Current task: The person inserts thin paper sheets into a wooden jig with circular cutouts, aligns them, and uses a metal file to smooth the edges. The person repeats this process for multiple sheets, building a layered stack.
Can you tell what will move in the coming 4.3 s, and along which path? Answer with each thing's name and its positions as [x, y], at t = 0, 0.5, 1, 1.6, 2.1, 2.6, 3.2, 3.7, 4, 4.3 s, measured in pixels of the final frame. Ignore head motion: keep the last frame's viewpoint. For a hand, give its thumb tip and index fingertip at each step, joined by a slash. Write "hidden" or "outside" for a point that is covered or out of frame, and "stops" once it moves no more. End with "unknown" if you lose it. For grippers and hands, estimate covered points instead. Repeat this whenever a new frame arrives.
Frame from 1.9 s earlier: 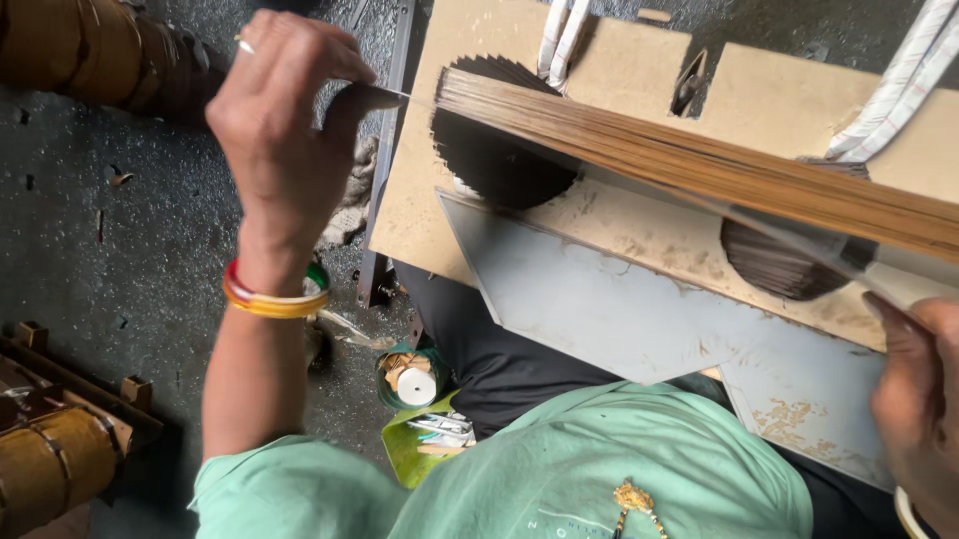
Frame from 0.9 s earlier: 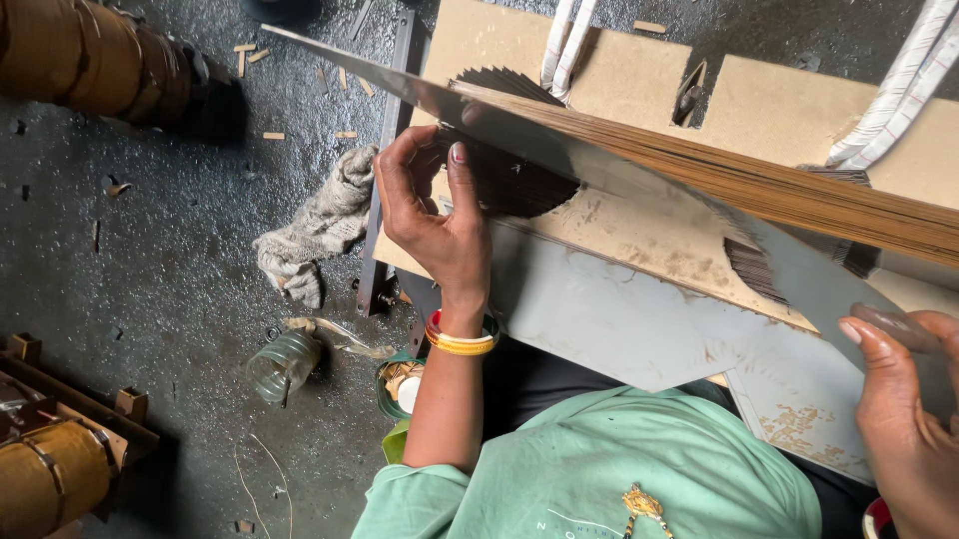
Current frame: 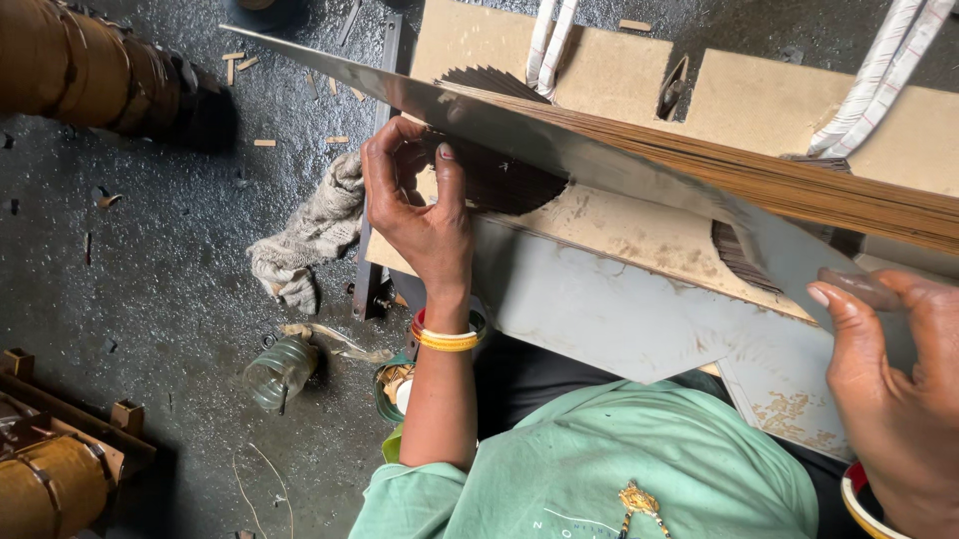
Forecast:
thin grey notched metal sheet: [707, 202] [701, 201] [742, 199] [766, 229] [793, 228] [771, 233] [740, 229] hidden hidden hidden
thin grey notched metal sheet: [730, 326] [730, 326] [730, 326] [730, 326] [730, 326] [730, 326] [730, 326] [730, 326] [740, 348] [732, 367]
left hand: [446, 146]/[419, 125] [444, 150]/[415, 122] [436, 121]/[369, 105] [442, 157]/[419, 131] [766, 233]/[784, 220] [692, 210]/[795, 109] [698, 246]/[820, 164] [669, 393]/[692, 286] [672, 397]/[689, 294] [581, 331]/[615, 331]
right hand: [839, 310]/[871, 308] [834, 297]/[864, 292] [867, 280]/[900, 274] [953, 302]/outside [939, 286]/outside [937, 298]/outside [948, 307]/outside [731, 398]/[802, 329] [725, 395]/[810, 334] [838, 437]/[896, 430]

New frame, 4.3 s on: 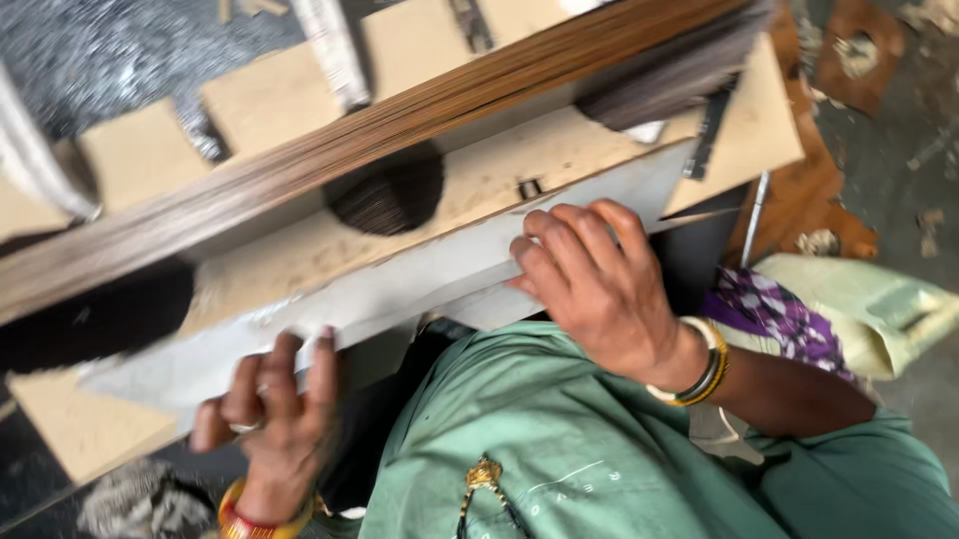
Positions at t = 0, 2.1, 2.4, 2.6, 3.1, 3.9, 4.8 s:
thin grey notched metal sheet: [420, 284] [438, 159] [450, 142] [487, 108] [505, 98] [489, 120] [395, 139]
left hand: [312, 348]/[321, 331] [406, 135]/[395, 126] [393, 179]/[368, 175] [391, 186]/[359, 166] [420, 174]/[385, 176] [459, 147]/[428, 146] [351, 169]/[347, 137]

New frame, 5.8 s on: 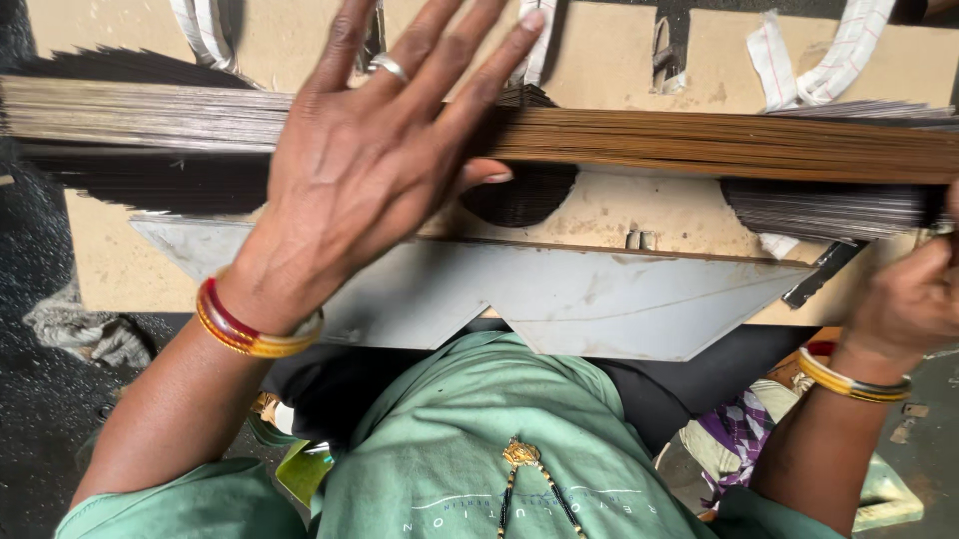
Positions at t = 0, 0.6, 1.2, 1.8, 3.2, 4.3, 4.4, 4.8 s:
thin grey notched metal sheet: [490, 274] [490, 274] [490, 274] [498, 264] [495, 266] [501, 230] stops
left hand: [504, 181]/[520, 16] [462, 169]/[466, 31] [463, 336]/[448, 226] [472, 336]/[452, 228] [473, 331]/[450, 227] [465, 303]/[442, 216] stops
right hand: outside/[946, 191] [916, 222]/[917, 170] [512, 333]/[540, 243] [519, 317]/[546, 238] [503, 311]/[529, 241] [517, 275]/[552, 220] [525, 266]/[560, 208] [512, 259]/[548, 217]

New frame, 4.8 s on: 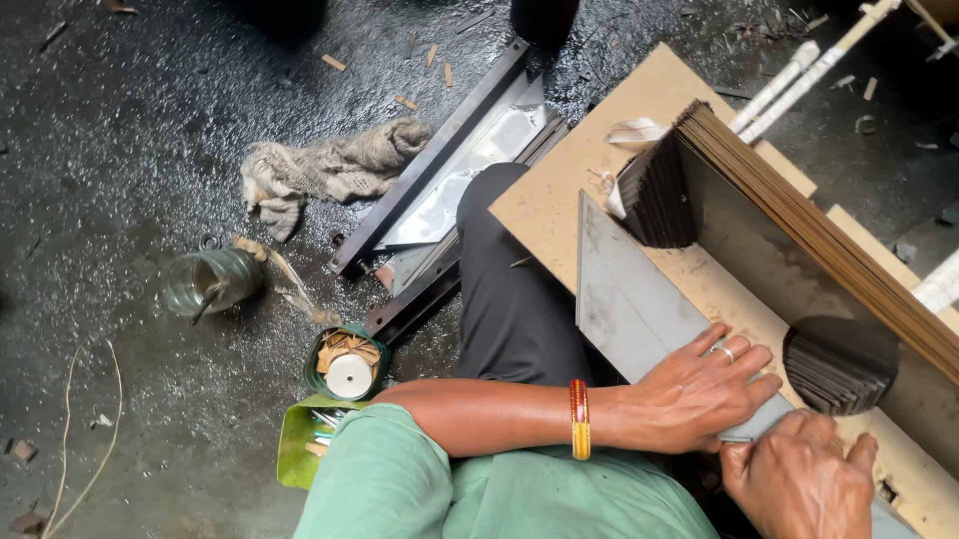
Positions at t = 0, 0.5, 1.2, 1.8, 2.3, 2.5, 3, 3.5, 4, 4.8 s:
thin grey notched metal sheet: [770, 413] [805, 484] [808, 377] [825, 354] [907, 379] [921, 380] [927, 387] [924, 381] [903, 367] hidden
left hand: [713, 443]/[767, 383] [777, 470]/[869, 498] [682, 137]/[688, 117] [696, 115]/[691, 103] [628, 191]/[656, 153] [666, 228]/[702, 176] [915, 358]/[935, 360] [907, 353]/[933, 353] [838, 317]/[949, 257] [720, 478]/[802, 396]
right hand: [736, 441]/[794, 435] [819, 538]/[890, 512] outside/[855, 525] [872, 502]/[878, 492] outside outside outside outside outside [770, 505]/[857, 466]

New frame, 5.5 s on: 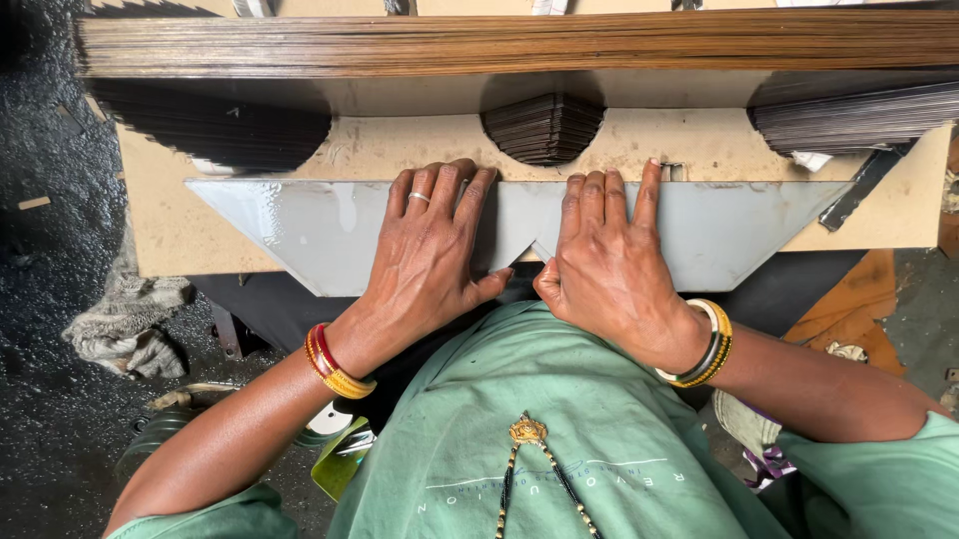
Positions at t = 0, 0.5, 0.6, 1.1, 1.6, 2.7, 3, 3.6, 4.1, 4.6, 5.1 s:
thin grey notched metal sheet: [530, 214] [534, 230] [529, 224] [638, 152] [628, 112] [579, 85] [568, 91] [574, 83] [578, 90] hidden hidden
left hand: [504, 277]/[483, 166] [499, 275]/[483, 210] [428, 253]/[450, 240] [519, 176]/[536, 133] [620, 94]/[624, 53] [552, 50]/outside [563, 85]/outside [528, 88]/outside [516, 82]/outside [513, 278]/[496, 153] [509, 273]/[484, 165]
right hand: [551, 260]/[586, 179] [563, 282]/[591, 191] [640, 281]/[657, 208] outside outside outside [868, 124]/outside [815, 136]/[951, 7] [801, 129]/[952, 18] [575, 271]/[607, 167] [557, 256]/[584, 166]

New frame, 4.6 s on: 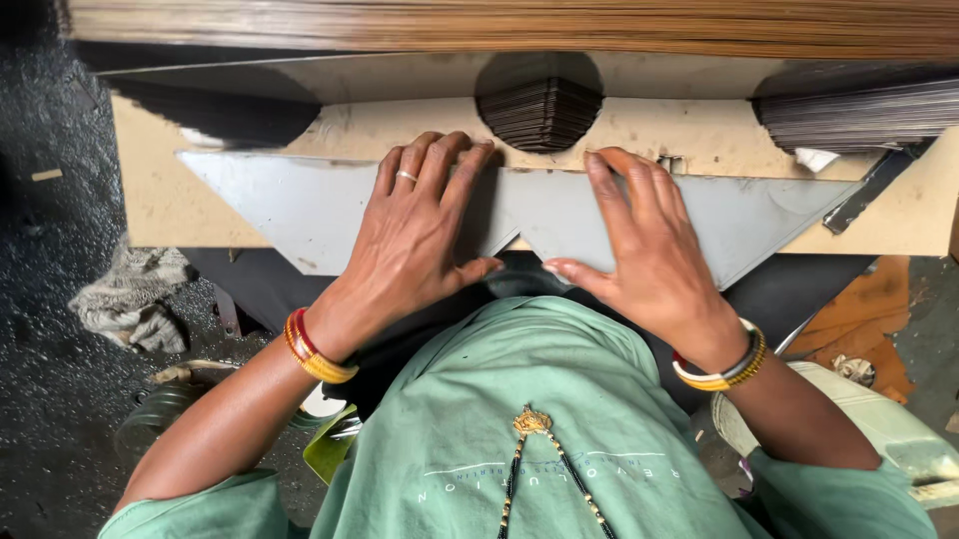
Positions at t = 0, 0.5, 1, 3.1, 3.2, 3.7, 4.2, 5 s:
thin grey notched metal sheet: [520, 202] [520, 197] [523, 202] [629, 65] [601, 81] [441, 98] [461, 63] [493, 87]
left hand: [498, 271]/[484, 145] [496, 265]/[474, 157] [502, 250]/[492, 161] [351, 111]/[270, 41] [326, 116]/[250, 55] outside outside [328, 49]/outside
right hand: [561, 267]/[596, 163] [544, 251]/[574, 162] [546, 264]/[595, 184] [679, 139]/[698, 128] [675, 141]/[696, 130] [655, 144]/[677, 135] [659, 130]/[671, 121] [640, 105]/[656, 74]

